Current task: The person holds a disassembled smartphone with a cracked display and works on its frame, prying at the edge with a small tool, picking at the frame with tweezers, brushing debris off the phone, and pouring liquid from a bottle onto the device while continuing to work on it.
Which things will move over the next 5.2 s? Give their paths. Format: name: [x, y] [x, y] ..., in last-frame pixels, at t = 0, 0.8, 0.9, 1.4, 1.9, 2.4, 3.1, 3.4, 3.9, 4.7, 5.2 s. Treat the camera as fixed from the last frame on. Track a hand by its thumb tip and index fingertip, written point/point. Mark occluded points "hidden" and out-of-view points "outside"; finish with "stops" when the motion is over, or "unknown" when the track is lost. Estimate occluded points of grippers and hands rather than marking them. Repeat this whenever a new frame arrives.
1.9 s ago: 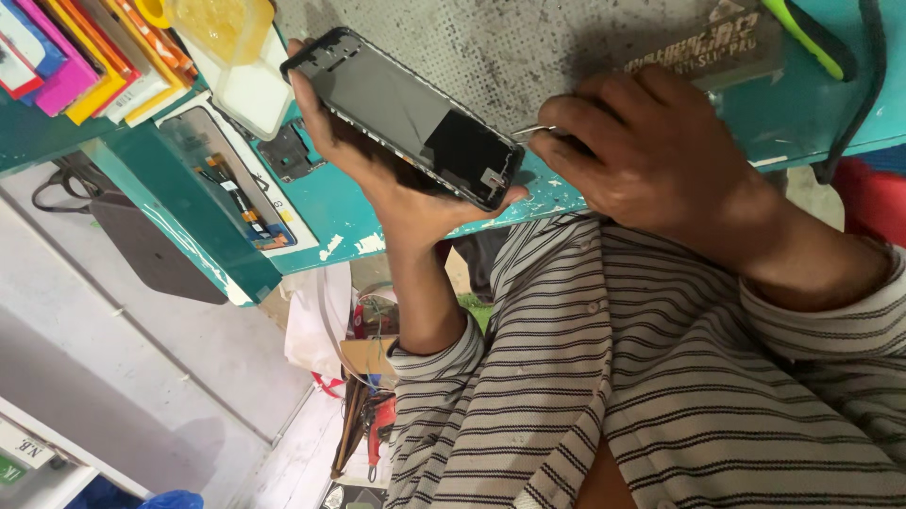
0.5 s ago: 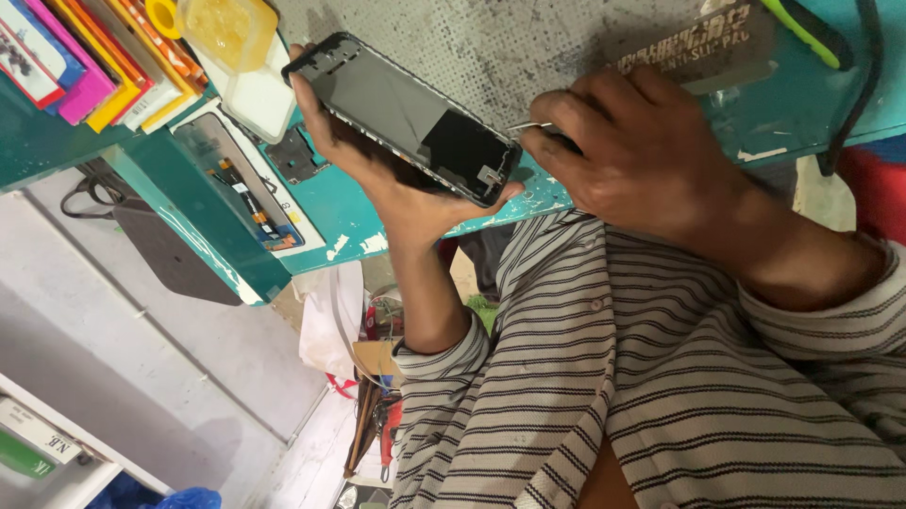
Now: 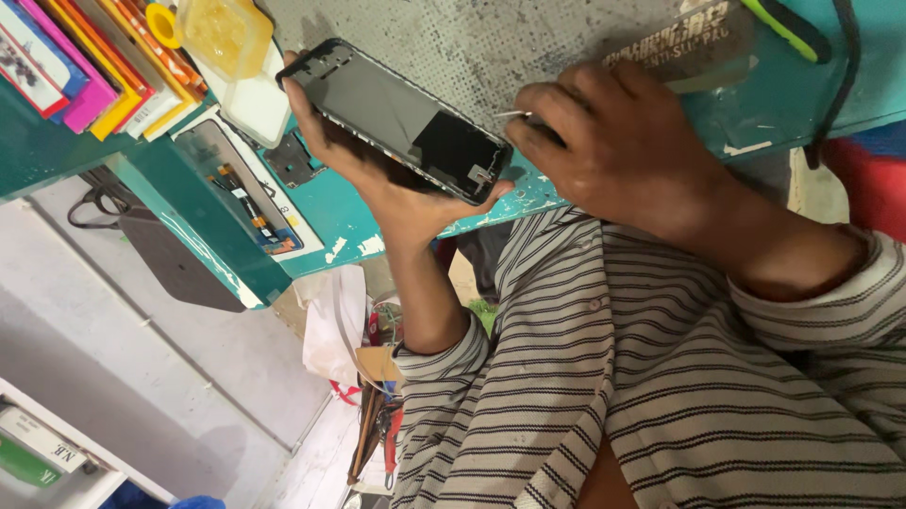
smartphone frame: [395, 122] [372, 103] [372, 100] [372, 99] [347, 109] [349, 139] [345, 125] [353, 136] [355, 142] [345, 118] [338, 120]
metal tweezers: [606, 105] [549, 77] [549, 75] [542, 69] [514, 66] [427, 17] outside hidden hidden hidden hidden
left hand: [520, 185]/[295, 103] [486, 184]/[277, 68] [484, 183]/[278, 66] [485, 183]/[280, 63] [470, 186]/[241, 62] [464, 222]/[249, 90] [459, 212]/[244, 77] [463, 219]/[261, 84] [464, 221]/[263, 95] [462, 204]/[242, 66] [458, 207]/[238, 70]
right hand: [544, 144]/[521, 119] [489, 110]/[458, 91] [494, 113]/[465, 90] [482, 112]/[451, 81] [450, 111]/[415, 84] [366, 34]/[332, 23] [348, 44]/[321, 13] [373, 60]/[351, 36] [344, 65]/[320, 33] [353, 10]/outside [349, 9]/outside

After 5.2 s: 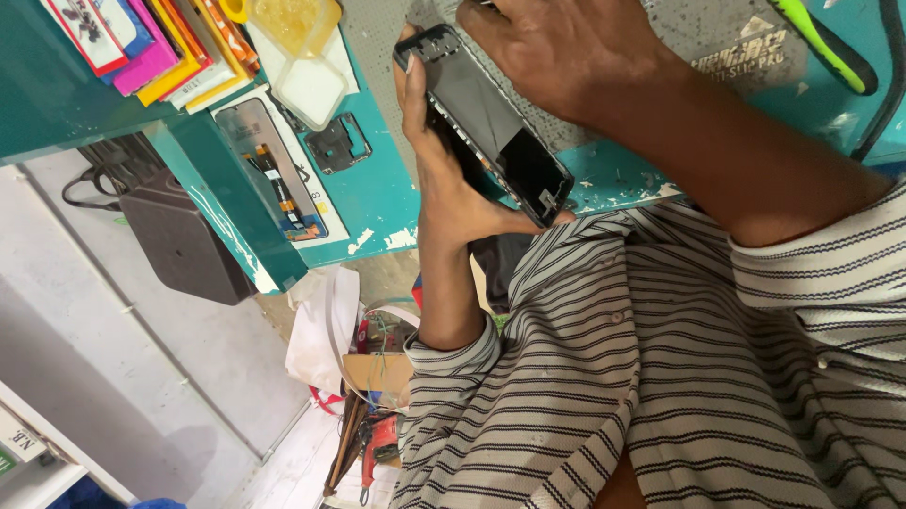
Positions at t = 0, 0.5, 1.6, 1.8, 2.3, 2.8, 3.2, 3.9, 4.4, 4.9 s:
smartphone frame: [484, 124] [485, 128] [487, 154] [488, 158] [498, 156] [500, 152] [495, 152] [504, 139] [504, 136] [512, 143]
metal tweezers: hidden hidden [591, 82] [597, 90] [606, 83] [619, 89] [647, 135] [664, 126] [662, 123] [666, 136]
left hand: [576, 219]/[408, 68] [573, 220]/[409, 73] [573, 243]/[414, 98] [573, 240]/[417, 108] [585, 241]/[427, 102] [584, 237]/[426, 97] [583, 236]/[427, 104] [588, 222]/[433, 90] [590, 225]/[435, 89] [594, 226]/[444, 98]
right hand: [510, 23]/[490, 2] [498, 32]/[481, 9] [532, 106]/[517, 91] [535, 118]/[519, 102] [540, 98]/[521, 81] [550, 125]/[538, 104] [583, 168]/[557, 140] [591, 154]/[572, 132] [585, 150]/[571, 129] [589, 165]/[580, 137]

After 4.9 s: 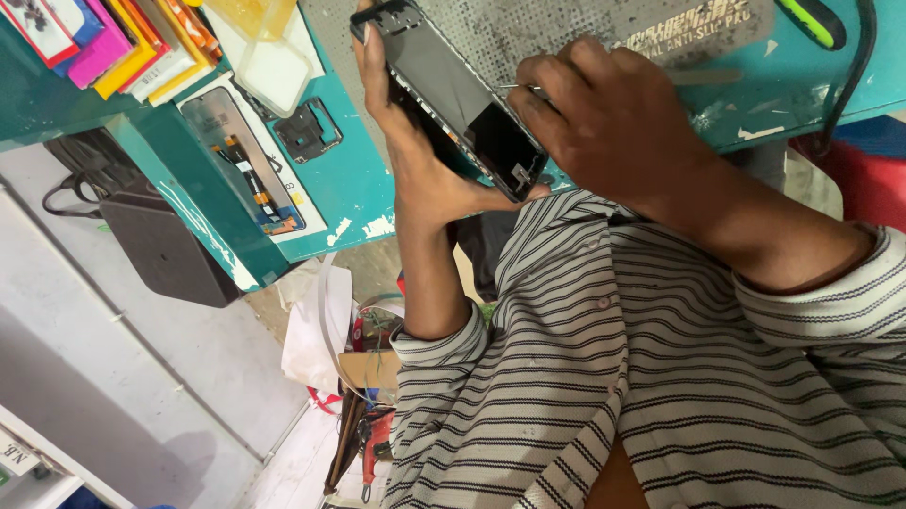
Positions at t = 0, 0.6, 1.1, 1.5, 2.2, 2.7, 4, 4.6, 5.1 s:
smartphone frame: [450, 98] [448, 96] [449, 91] [452, 92] [452, 95] [450, 81] [440, 111] [429, 100] [429, 61]
metal tweezers: [620, 81] [624, 72] [625, 70] [623, 70] [620, 80] [619, 65] [610, 96] [639, 111] [715, 52]
left hand: [551, 191]/[366, 45] [551, 190]/[365, 41] [551, 185]/[367, 39] [555, 185]/[372, 42] [553, 185]/[374, 46] [551, 179]/[361, 28] [542, 200]/[359, 58] [537, 184]/[342, 56] [546, 137]/[333, 15]
right hand: [540, 121]/[527, 89] [543, 116]/[522, 90] [544, 111]/[524, 85] [542, 113]/[526, 83] [541, 111]/[524, 90] [541, 105]/[525, 79] [531, 130]/[510, 104] [545, 123]/[509, 92] [622, 81]/[584, 37]

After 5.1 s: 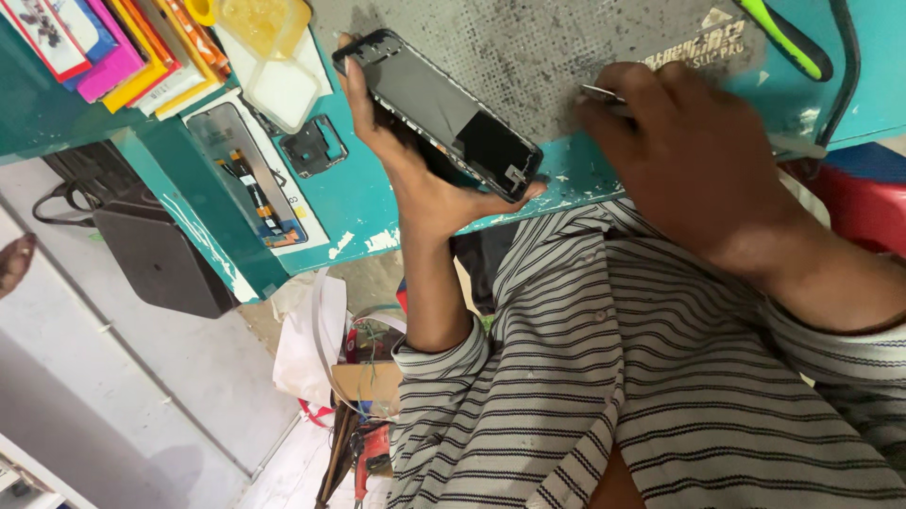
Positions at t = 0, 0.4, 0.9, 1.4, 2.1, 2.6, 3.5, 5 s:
metal tweezers: [699, 119] [703, 127] [642, 108] [623, 79] [612, 84] [612, 85] [591, 83] [589, 77]
left hand: [545, 182]/[349, 75] [550, 179]/[355, 86] [551, 173]/[357, 78] [552, 171]/[356, 64] [549, 181]/[357, 73] [551, 182]/[359, 73] [554, 195]/[369, 93] [555, 188]/[372, 86]
right hand: [615, 138]/[580, 99] [627, 144]/[597, 101] [580, 149]/[557, 107] [549, 115]/[530, 84] [536, 123]/[520, 92] [536, 125]/[514, 94] [555, 123]/[534, 108] [551, 117]/[536, 104]

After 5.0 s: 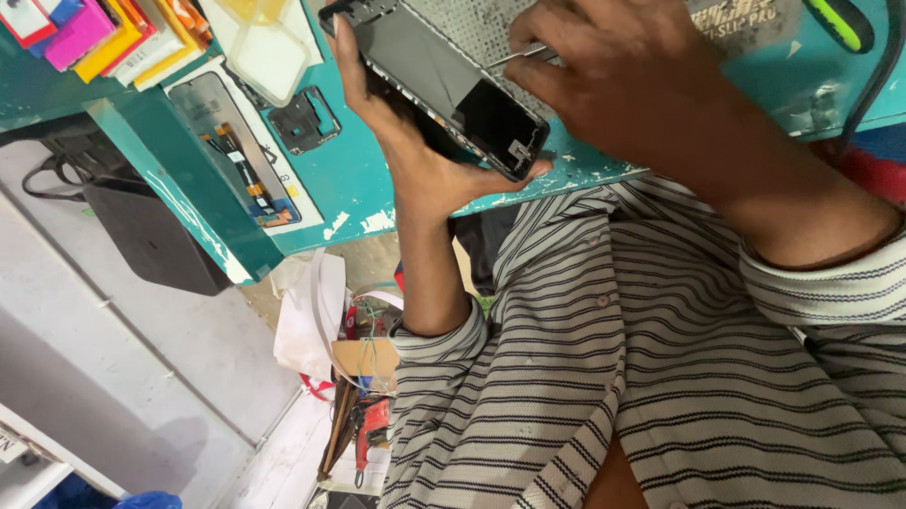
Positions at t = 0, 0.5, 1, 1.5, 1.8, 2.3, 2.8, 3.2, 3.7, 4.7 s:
right hand: [552, 77]/[535, 62] [550, 90]/[528, 75] [552, 80]/[529, 66] [542, 88]/[529, 73] [538, 91]/[530, 78] [548, 87]/[531, 76] [541, 90]/[538, 74] [562, 87]/[538, 73] [542, 90]/[530, 74] [551, 73]/[523, 59]

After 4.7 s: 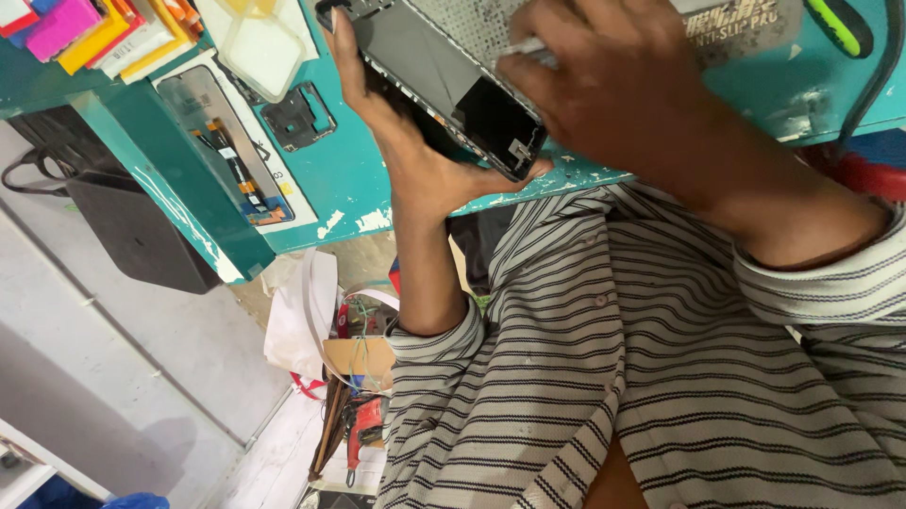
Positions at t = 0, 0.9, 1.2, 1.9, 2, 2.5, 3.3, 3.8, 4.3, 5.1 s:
smartphone frame: [432, 76] [446, 234] [453, 255] [443, 289] [428, 315] [419, 363] [466, 311] [378, 302] [388, 361] [402, 369]
metal tweezers: [595, 24] [608, 53] stops
green and black toothbrush: [835, 18] [835, 18] [835, 18] [835, 18] [835, 18] [687, 8] [501, 240] [651, 282] [634, 222] [669, 10]
small thin pry tool: hidden [571, 254] [585, 285] [578, 336] [575, 323] hidden hidden hidden hidden hidden
left hand: [552, 165]/[340, 37] [347, 239]/[350, 153] [349, 279]/[341, 184] [322, 300]/[323, 209] [381, 352]/[301, 259] [500, 398]/[295, 355] [394, 296]/[345, 257] [342, 312]/[262, 274] [494, 418]/[266, 362] [506, 404]/[285, 393]
right hand: [554, 72]/[525, 57] [511, 242]/[520, 235] [537, 260]/[529, 250] [536, 317]/[526, 304] [543, 307]/[530, 291] [690, 74]/[684, 44] [486, 281]/[442, 259] [645, 314]/[599, 276] [575, 286]/[556, 250] [663, 76]/[637, 48]

